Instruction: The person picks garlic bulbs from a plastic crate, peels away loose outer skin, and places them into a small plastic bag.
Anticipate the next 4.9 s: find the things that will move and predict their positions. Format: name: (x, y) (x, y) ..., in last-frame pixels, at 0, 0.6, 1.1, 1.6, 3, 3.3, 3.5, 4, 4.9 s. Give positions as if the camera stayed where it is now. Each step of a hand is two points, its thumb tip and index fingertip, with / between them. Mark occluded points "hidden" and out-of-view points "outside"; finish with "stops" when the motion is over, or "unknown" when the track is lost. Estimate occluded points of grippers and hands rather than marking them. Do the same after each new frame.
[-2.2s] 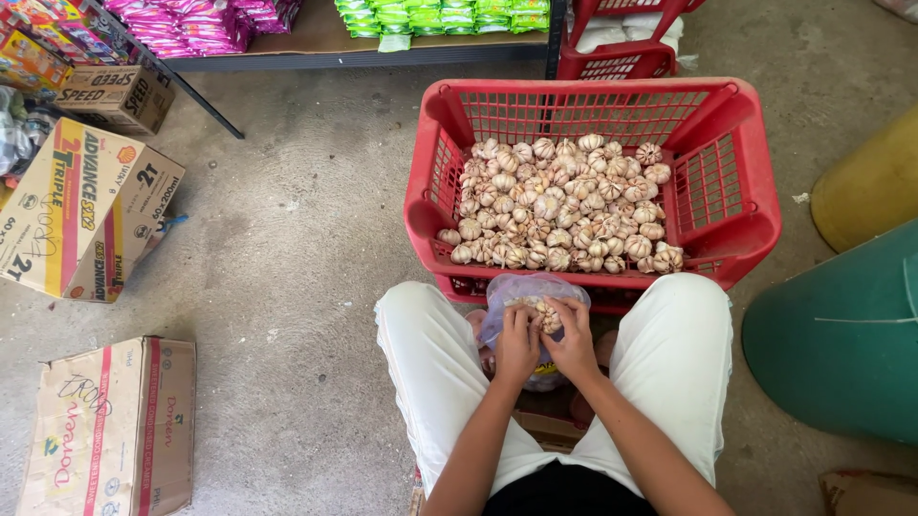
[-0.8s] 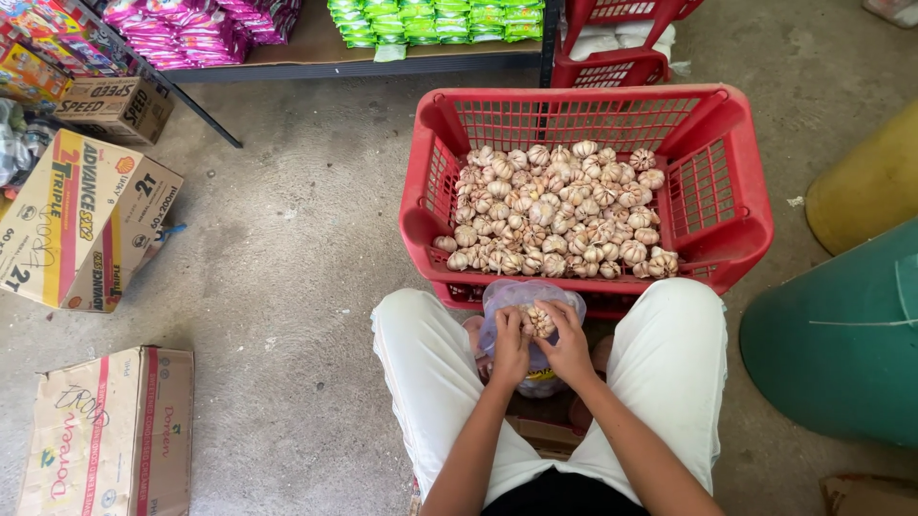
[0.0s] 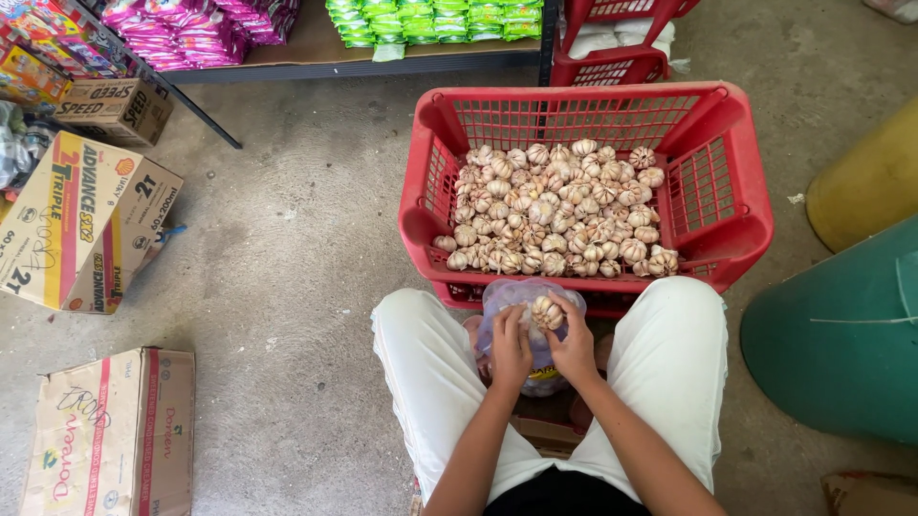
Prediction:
purple-streaked garlic bulb: (546, 312) (548, 313) (556, 297) (554, 296) (555, 277) (550, 281) (555, 277) (559, 274) (566, 272)
left hand: (525, 323)/(523, 307) (546, 314)/(541, 297) (542, 288)/(541, 280) (532, 279)/(529, 281) (546, 274)/(540, 267) (539, 268)/(538, 262) (546, 270)/(545, 261) (544, 277)/(553, 263) (544, 274)/(554, 259)
right hand: (541, 328)/(554, 296) (540, 330)/(552, 289) (547, 319)/(547, 275) (561, 316)/(539, 280) (555, 292)/(549, 248) (552, 294)/(547, 255) (554, 292)/(549, 251) (559, 285)/(562, 242) (576, 279)/(570, 259)

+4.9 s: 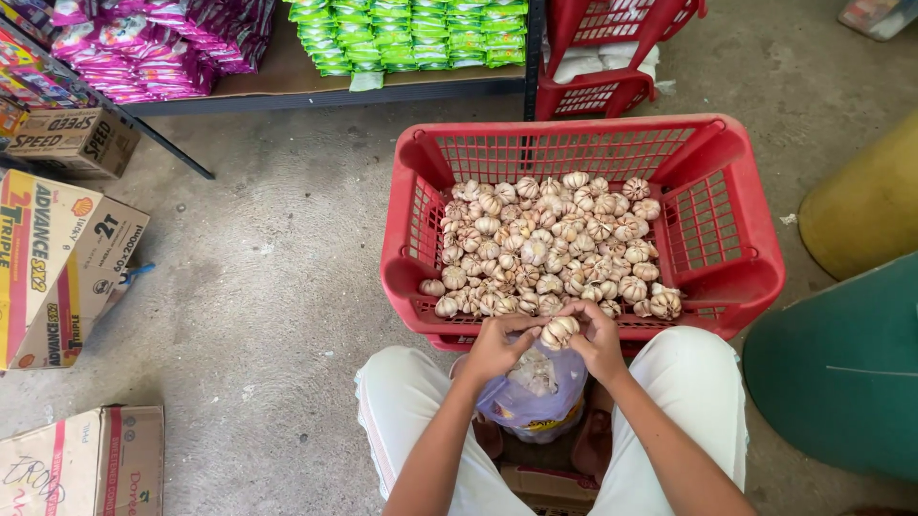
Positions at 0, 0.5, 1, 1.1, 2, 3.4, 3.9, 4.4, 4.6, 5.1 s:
purple-streaked garlic bulb: (559, 331) (559, 330) (560, 330) (560, 329) (562, 330) (554, 330) (568, 328) (636, 273) stops
purple mesh garlic bag: (534, 388) (534, 388) (534, 388) (534, 388) (534, 388) (534, 388) (539, 388) (530, 384) (537, 388) (564, 454)
left hand: (537, 336)/(546, 319) (541, 329)/(542, 323) (541, 333)/(540, 325) (540, 333)/(540, 328) (542, 337)/(541, 328) (540, 337)/(533, 302) (518, 366)/(505, 329) (494, 330)/(483, 339) (508, 354)/(499, 358) (540, 405)/(527, 415)
right hand: (570, 337)/(564, 316) (573, 332)/(563, 313) (571, 329)/(560, 312) (572, 329)/(560, 312) (576, 329)/(558, 313) (566, 334)/(558, 310) (569, 325)/(565, 324) (534, 408)/(523, 400) (532, 393)/(519, 376) (564, 484)/(550, 470)

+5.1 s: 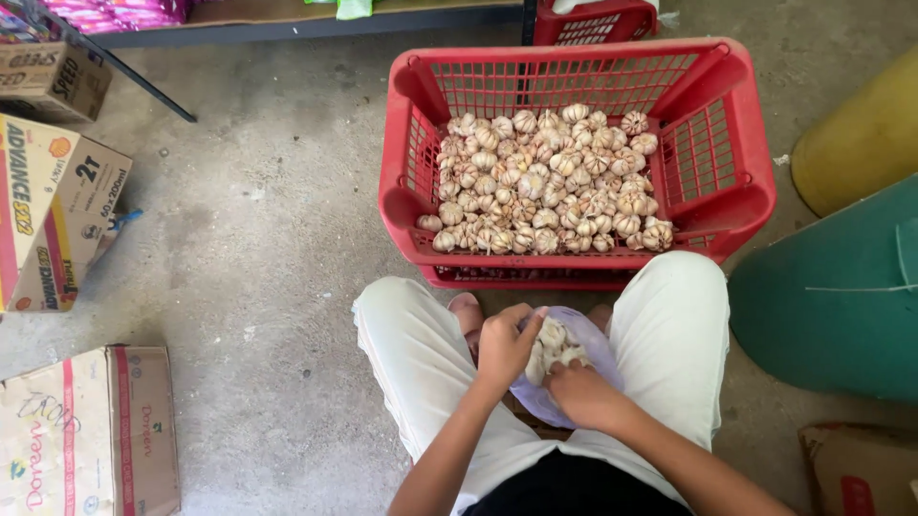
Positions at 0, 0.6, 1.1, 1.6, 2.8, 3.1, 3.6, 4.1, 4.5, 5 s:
white garlic bulb: hidden (550, 376) (576, 375) (567, 377) (569, 371) (569, 373) (570, 383) (555, 370) (558, 370) (564, 362)
purple mesh garlic bag: (562, 364) (571, 380) (579, 378) stops
left hand: (543, 311)/(530, 323) (558, 347)/(543, 343) (562, 392)/(555, 365) (568, 387)/(559, 357) (572, 385)/(560, 353) (566, 390)/(564, 359) (574, 396)/(583, 365) (558, 386)/(549, 339) (573, 385)/(551, 358) (579, 383)/(556, 353)
right hand: (561, 390)/(548, 380) (560, 388)/(549, 347) (572, 396)/(565, 362) (577, 389)/(564, 361) (580, 377)/(578, 365) (567, 382)/(577, 376) (571, 385)/(568, 399) (576, 380)/(582, 369) (570, 382)/(570, 360) (578, 375)/(580, 377)

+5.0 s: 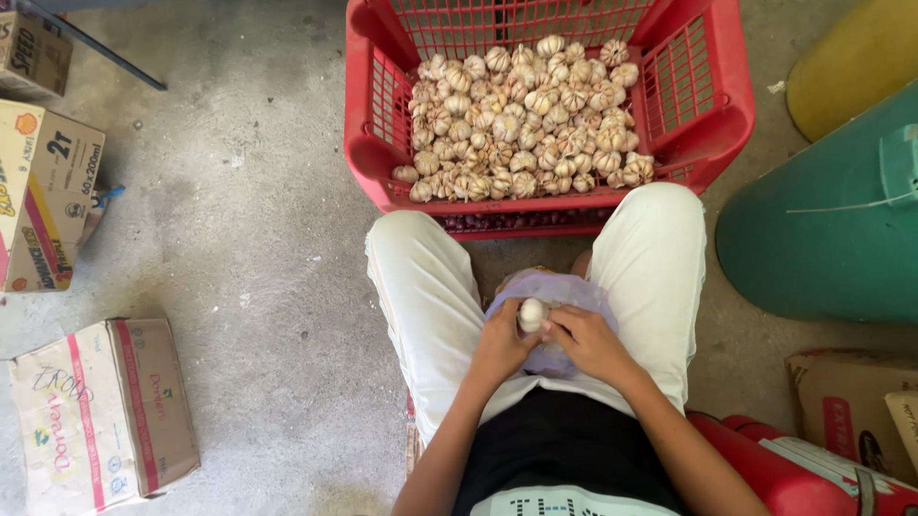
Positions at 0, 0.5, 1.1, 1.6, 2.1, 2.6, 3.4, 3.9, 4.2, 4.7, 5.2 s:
white garlic bulb: (532, 314) (544, 315) (548, 331) (555, 337) (559, 332) (560, 332) (552, 329) (558, 343) (541, 332) (551, 340) (539, 329)
left hand: (549, 333)/(525, 306) (547, 324)/(554, 309) (549, 341)/(552, 302) (548, 336)/(550, 312) (522, 336)/(541, 315) (558, 347)/(555, 313) (566, 354)/(549, 301) (564, 364)/(555, 324) (547, 354)/(544, 310) (563, 358)/(550, 317) (550, 345)/(539, 309)
right hand: (545, 325)/(549, 327) (559, 322)/(560, 341) (570, 327)/(558, 335) (565, 332)/(548, 331) (562, 356)/(562, 319) (568, 357)/(564, 309) (559, 338)/(562, 318) (567, 324)/(573, 323) (567, 328)/(558, 313) (559, 327)/(560, 323) (548, 336)/(540, 315)

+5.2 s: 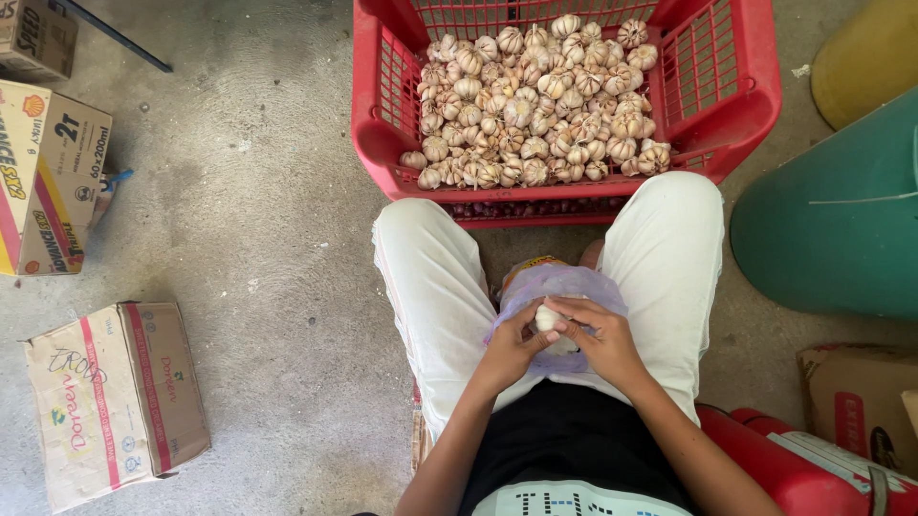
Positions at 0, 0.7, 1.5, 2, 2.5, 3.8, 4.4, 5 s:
white garlic bulb: (548, 318) (548, 314) (544, 320) (551, 321) (536, 329) (589, 305) (632, 104) (632, 104)
left hand: (558, 334)/(548, 298) (564, 328)/(553, 303) (546, 336)/(551, 302) (545, 324)/(549, 298) (524, 305)/(541, 310) (550, 328)/(552, 321) (561, 323)/(558, 287) (552, 313)/(550, 295)
right hand: (558, 325)/(549, 304) (568, 313)/(564, 303) (579, 306)/(571, 295) (570, 308)/(561, 301) (575, 311)/(568, 305) (580, 330)/(577, 288) (662, 211)/(658, 181) (575, 322)/(561, 304)

